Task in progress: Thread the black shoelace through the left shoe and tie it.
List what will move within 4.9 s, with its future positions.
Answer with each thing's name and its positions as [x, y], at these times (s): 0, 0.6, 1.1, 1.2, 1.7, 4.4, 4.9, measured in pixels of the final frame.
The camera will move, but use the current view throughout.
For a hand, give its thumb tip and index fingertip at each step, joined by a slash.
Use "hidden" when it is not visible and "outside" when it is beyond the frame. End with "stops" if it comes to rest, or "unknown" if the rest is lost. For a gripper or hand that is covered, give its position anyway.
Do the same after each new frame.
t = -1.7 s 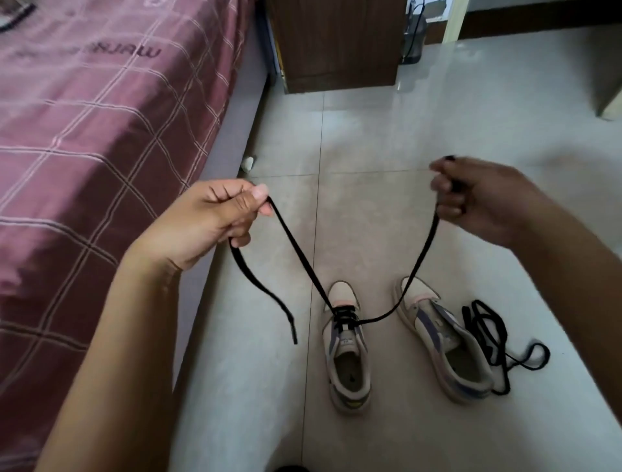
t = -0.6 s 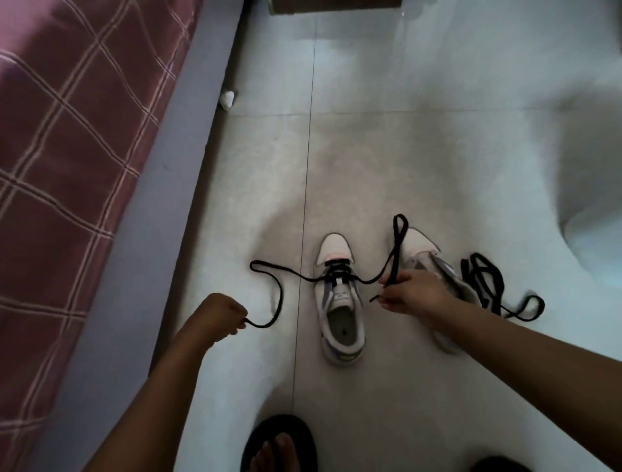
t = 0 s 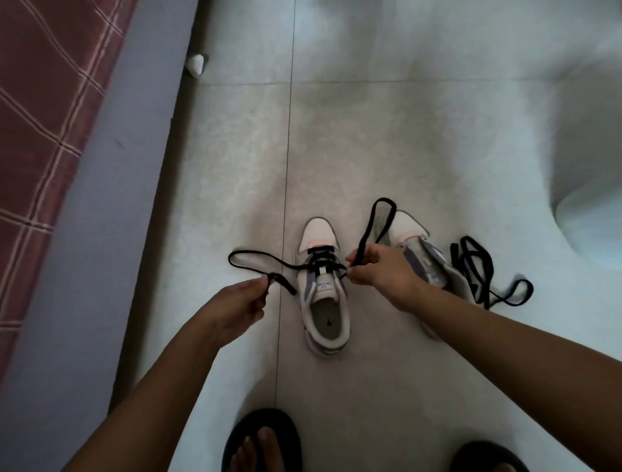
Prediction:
white and purple sneaker: [324, 287] [324, 287] [324, 287] [324, 287] [324, 288] [321, 259] [320, 261]
black shoelace: [322, 262] [321, 262] [320, 262] [320, 262] [321, 264] [320, 247] [321, 247]
left hand: [267, 279]/[275, 284] [299, 274]/[291, 270] [310, 277]/[305, 277] [308, 278]/[305, 278] [310, 284]/[302, 278] [336, 284]/[332, 274] [369, 349]/[363, 310]
right hand: [348, 273]/[347, 261] [343, 276]/[354, 262] [342, 269]/[342, 262] [337, 270]/[336, 269] [340, 282]/[333, 271] [324, 339]/[306, 324] [324, 264]/[310, 283]

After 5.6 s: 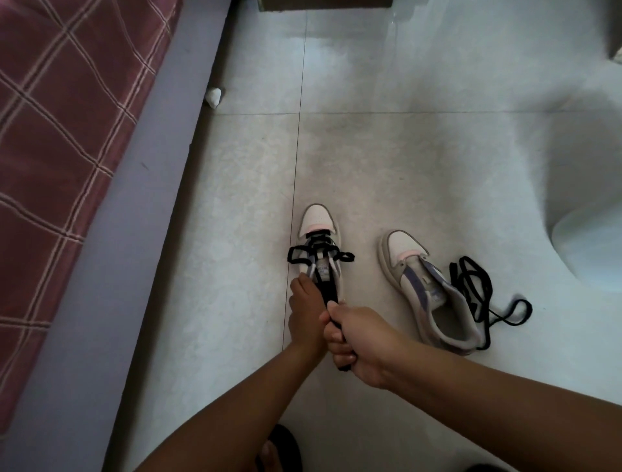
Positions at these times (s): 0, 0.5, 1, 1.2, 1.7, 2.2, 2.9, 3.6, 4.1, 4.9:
white and purple sneaker: [321, 268] [318, 245] [309, 263] [310, 261] [317, 275] [317, 276] [317, 280] [322, 286] [320, 283] [323, 279]
black shoelace: [321, 249] [320, 237] [301, 253] [301, 252] [318, 257] [316, 253] [313, 259] [319, 265] stops
left hand: [323, 296]/[312, 274] [330, 288]/[293, 252] [328, 277]/[291, 273] [332, 274]/[293, 272] [299, 272]/[297, 263] [316, 256]/[309, 266] [309, 261]/[305, 266] [306, 272]/[313, 276] [335, 314]/[302, 279] [328, 297]/[304, 276]
right hand: [330, 301]/[322, 320] [316, 310]/[311, 330] [278, 360]/[282, 424] [267, 411]/outside [336, 258]/[339, 263] [322, 254]/[325, 264] [319, 258]/[328, 264] [335, 266]/[325, 271] [330, 282]/[345, 289] [334, 312]/[342, 322]

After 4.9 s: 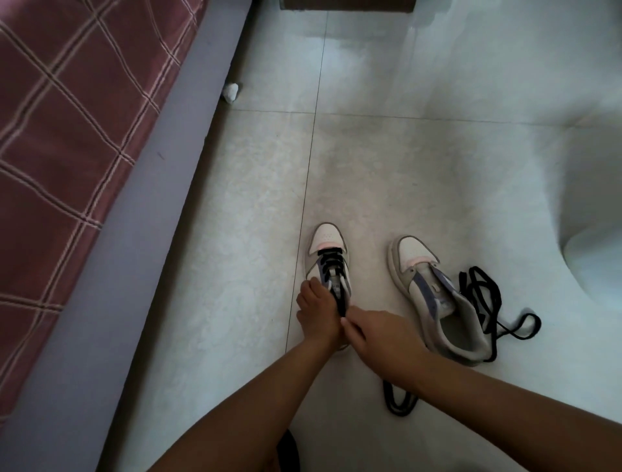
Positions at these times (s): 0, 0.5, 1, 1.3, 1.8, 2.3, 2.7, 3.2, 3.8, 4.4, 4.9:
left hand: [335, 299]/[312, 276] [345, 314]/[350, 333] [259, 246]/[261, 263] [200, 196]/[202, 215] [108, 55]/[131, 31] [227, 264]/[238, 274] [284, 289]/[289, 293] [310, 279]/[303, 281] [317, 281]/[310, 281] [325, 285]/[319, 288] [326, 289]/[328, 291]
right hand: [343, 314]/[350, 325] [339, 351]/[346, 367] [418, 274]/[415, 277] [495, 201]/[496, 222] outside/[576, 46] [424, 220]/[425, 229] [368, 273]/[368, 263] [355, 282]/[358, 274] [350, 284]/[356, 286] [345, 282]/[346, 266] [349, 306]/[348, 292]

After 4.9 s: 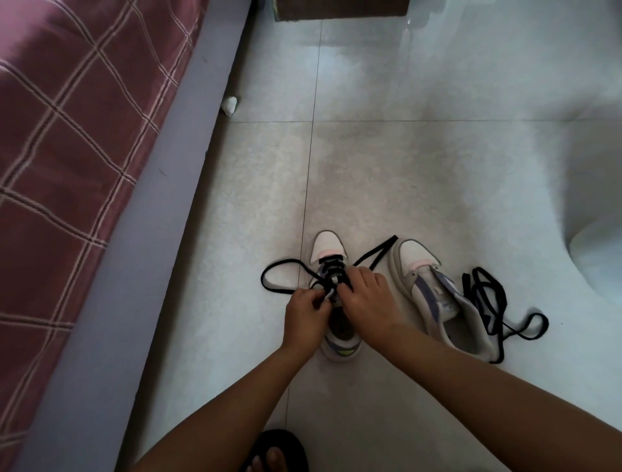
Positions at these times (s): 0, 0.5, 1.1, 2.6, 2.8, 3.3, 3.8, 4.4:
white and purple sneaker: [334, 295] [335, 294] [334, 295] [331, 272] [331, 271] [329, 266] [329, 272] [335, 298]
black shoelace: [332, 273] [333, 271] [333, 273] [332, 264] [332, 263] [330, 260] [331, 271] [338, 282]
left hand: [328, 296]/[330, 298] [326, 295]/[328, 288] [337, 310]/[319, 284] [352, 294]/[315, 274] [345, 291]/[312, 274] [343, 292]/[310, 272] [348, 296]/[312, 277] [336, 284]/[340, 281]
right hand: [352, 312]/[350, 299] [341, 310]/[338, 302] [338, 296]/[339, 303] [405, 454]/[398, 453] [327, 328]/[320, 334] [335, 282]/[337, 283] [341, 319]/[357, 336] [343, 284]/[348, 288]

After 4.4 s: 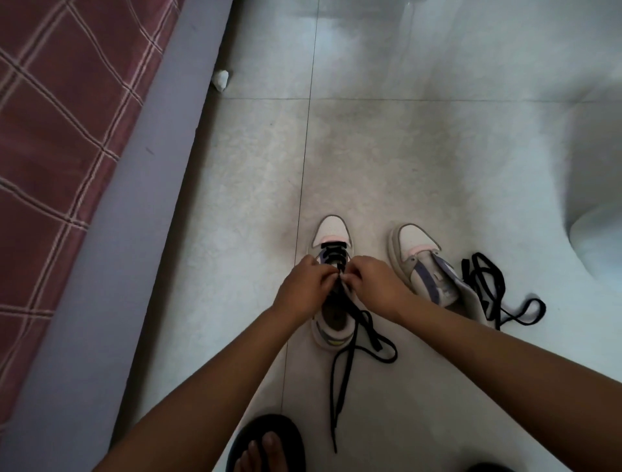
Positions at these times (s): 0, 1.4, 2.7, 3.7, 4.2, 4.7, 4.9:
white and purple sneaker: [333, 283] [335, 287] [340, 295] [338, 301] [344, 251] [384, 141] [395, 113]
black shoelace: [335, 268] [338, 267] [343, 277] [339, 284] [349, 250] [392, 168] [405, 118]
left hand: [334, 270]/[338, 266] [330, 294]/[327, 289] [338, 287]/[342, 288] [336, 299]/[330, 287] [327, 279]/[313, 243] [346, 226]/[318, 177] [355, 190]/[331, 140]
right hand: [342, 269]/[346, 274] [343, 287]/[349, 285] [352, 288]/[357, 282] [348, 299]/[356, 293] [365, 277]/[365, 265] [421, 237]/[429, 230] [443, 189]/[446, 164]

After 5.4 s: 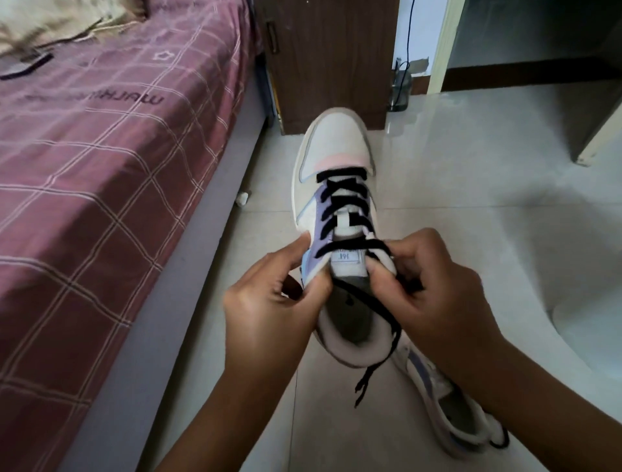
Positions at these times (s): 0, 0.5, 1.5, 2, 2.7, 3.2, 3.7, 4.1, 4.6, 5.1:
white and purple sneaker: [343, 238] [319, 370] [335, 387] [338, 389] [334, 395] [334, 394] [334, 396] [333, 396] [336, 400] [338, 404]
black shoelace: [345, 219] [319, 359] [336, 377] [346, 387] [337, 378] [338, 382] [336, 382] [336, 381] [339, 384] [339, 387]
left hand: [323, 264]/[312, 233] [318, 385]/[306, 370] [327, 386]/[332, 372] [329, 349]/[329, 335] [324, 360]/[322, 363] [329, 357]/[328, 360] [322, 370]/[322, 371] [331, 374]/[331, 368] [333, 378]/[331, 382] [328, 384]/[323, 397]
right hand: [372, 267]/[387, 259] [344, 398]/[346, 422] [349, 350]/[350, 355] [339, 351]/[336, 346] [345, 359]/[346, 358] [340, 362]/[331, 348] [348, 379]/[344, 372] [337, 374]/[339, 369] [345, 376]/[343, 372] [347, 382]/[350, 392]

